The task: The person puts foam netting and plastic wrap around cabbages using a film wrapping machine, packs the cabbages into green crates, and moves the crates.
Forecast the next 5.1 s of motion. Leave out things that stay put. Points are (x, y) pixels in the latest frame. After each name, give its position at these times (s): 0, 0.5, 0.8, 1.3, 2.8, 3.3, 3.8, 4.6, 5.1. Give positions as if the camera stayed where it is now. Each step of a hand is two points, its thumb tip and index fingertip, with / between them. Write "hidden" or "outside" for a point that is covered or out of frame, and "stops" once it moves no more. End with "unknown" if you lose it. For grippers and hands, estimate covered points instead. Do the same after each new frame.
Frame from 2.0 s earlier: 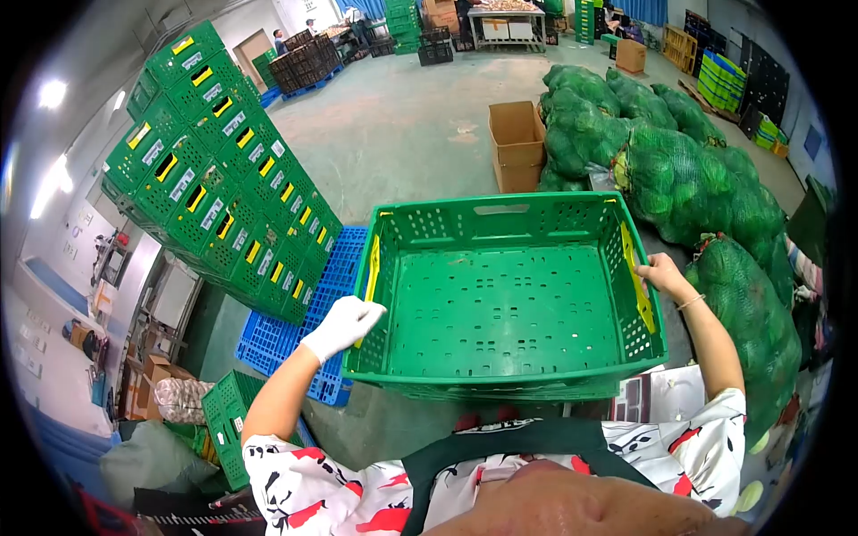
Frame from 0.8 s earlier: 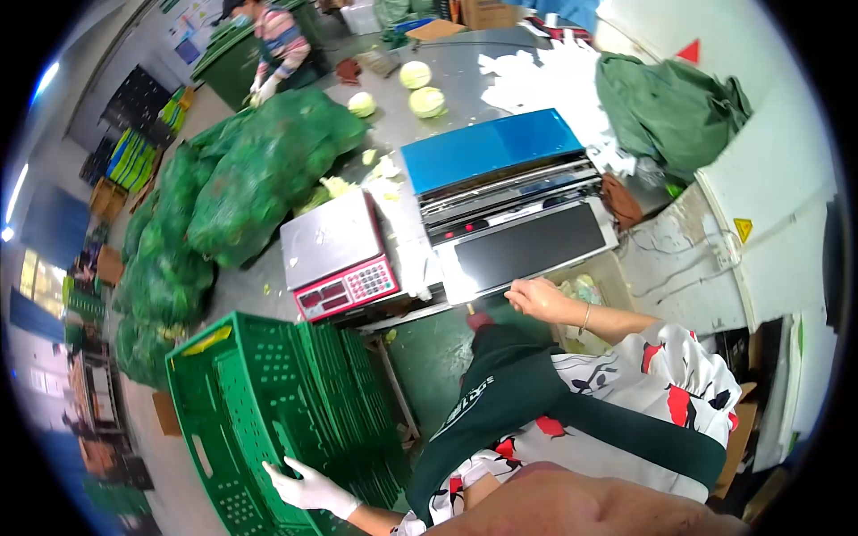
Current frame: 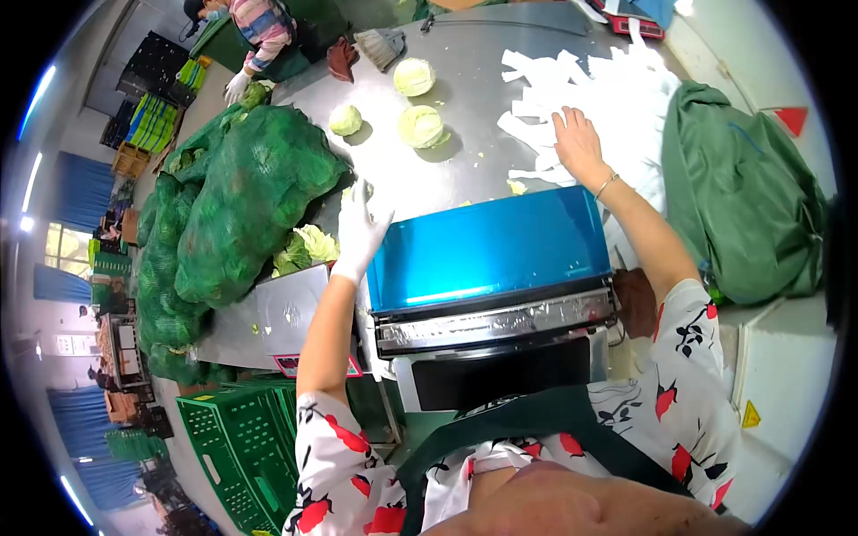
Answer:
pale green cabbage: (421, 127) (425, 121) (405, 133) (477, 259) (483, 270) (461, 273) (473, 266) (480, 272) (480, 272)
white foam net sleeve: hidden hidden (628, 125) (678, 153) (475, 254) (462, 264) (471, 250) (479, 258) (479, 258)
clear plastic film sheet: hidden hidden hidden hidden hidden hidden hidden (469, 328) (448, 309)
left hand: (391, 213)/(361, 178) (437, 139)/(403, 103) (394, 123)/(396, 132) (481, 297)/(468, 230) (417, 245)/(441, 252) (432, 248)/(454, 237) (443, 269)/(439, 247) (404, 334)/(376, 313) (431, 359)/(362, 271)
right hand: (563, 136)/(558, 117) (600, 114)/(594, 96) (631, 110)/(635, 94) (597, 153)/(591, 146) (524, 244)/(516, 241) (509, 200)/(500, 196) (476, 273)/(499, 238) (551, 304)/(558, 291) (569, 318)/(571, 265)

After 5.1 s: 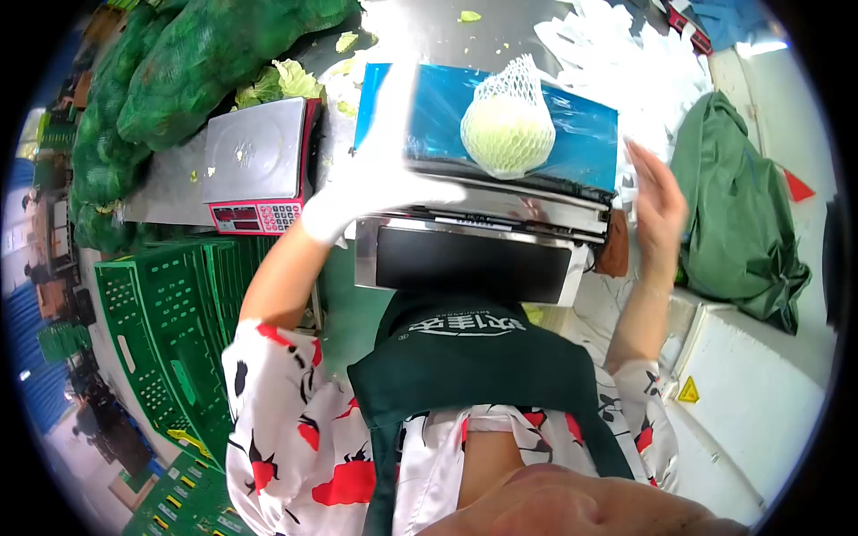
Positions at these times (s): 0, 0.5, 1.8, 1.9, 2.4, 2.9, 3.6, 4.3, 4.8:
pale green cabbage: (508, 133) (504, 148) (474, 312) (476, 313) (448, 350) (180, 302) hidden hidden hidden
white foam net sleeve: (508, 118) (506, 144) (474, 309) (476, 310) (450, 349) (179, 299) hidden hidden hidden
clear plastic film sheet: (503, 141) (504, 162) (474, 312) (476, 313) (453, 344) (183, 297) hidden hidden hidden
left hand: (461, 196)/(412, 63) (489, 145)/(492, 128) (445, 319)/(447, 314) (443, 320)/(445, 312) (466, 313)/(494, 284) (148, 324)/(151, 295) (118, 223)/(113, 208) (423, 87)/(425, 55) (410, 8)/outside
right hand: (626, 198)/(631, 152) (532, 152)/(513, 142) (479, 313)/(478, 309) (469, 312)/(466, 306) (448, 314)/(436, 289) (457, 252)/(452, 235) (526, 65)/(529, 50) outside outside

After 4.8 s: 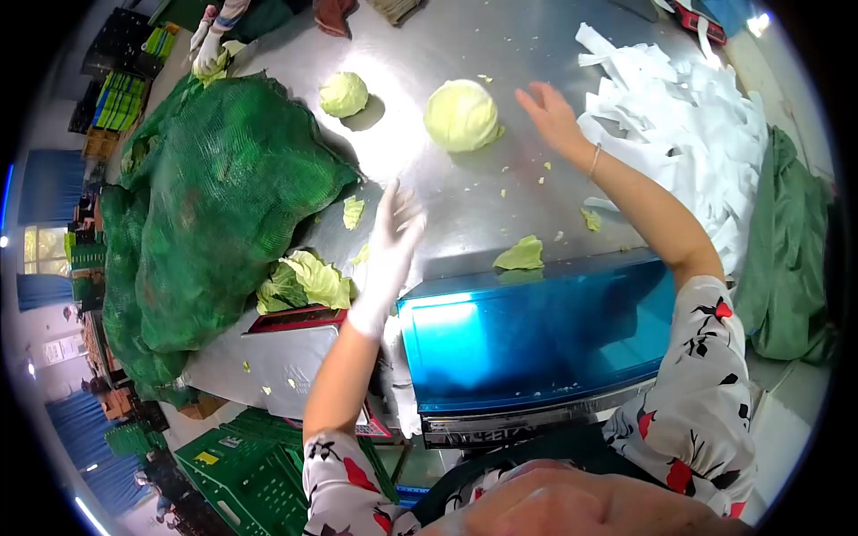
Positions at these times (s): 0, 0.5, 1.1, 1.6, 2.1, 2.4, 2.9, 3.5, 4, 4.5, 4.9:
pale green cabbage: (461, 117) (448, 183) (584, 369) (623, 508) outside (570, 510) (566, 419) (566, 419) (564, 416) (573, 419) (583, 410)
white foam net sleeve: hidden hidden (600, 155) (729, 303) outside outside outside (560, 490) (565, 399) (568, 408) (585, 391)
left hand: (422, 214)/(396, 182) (418, 160)/(438, 163) (564, 406)/(606, 321) (647, 490)/(677, 475) outside outside outside (515, 510)/(534, 496) (504, 364)/(534, 335) (528, 396)/(561, 368) (553, 412)/(542, 365)
right hand: (518, 99)/(532, 82) (471, 141)/(464, 149) (603, 150)/(603, 142) (820, 271)/(807, 264) (648, 530)/(654, 510) (654, 529)/(640, 516) (625, 498)/(605, 495) (622, 447)/(627, 446) (637, 375)/(620, 379) (647, 377)/(624, 339) (612, 402)/(616, 350)

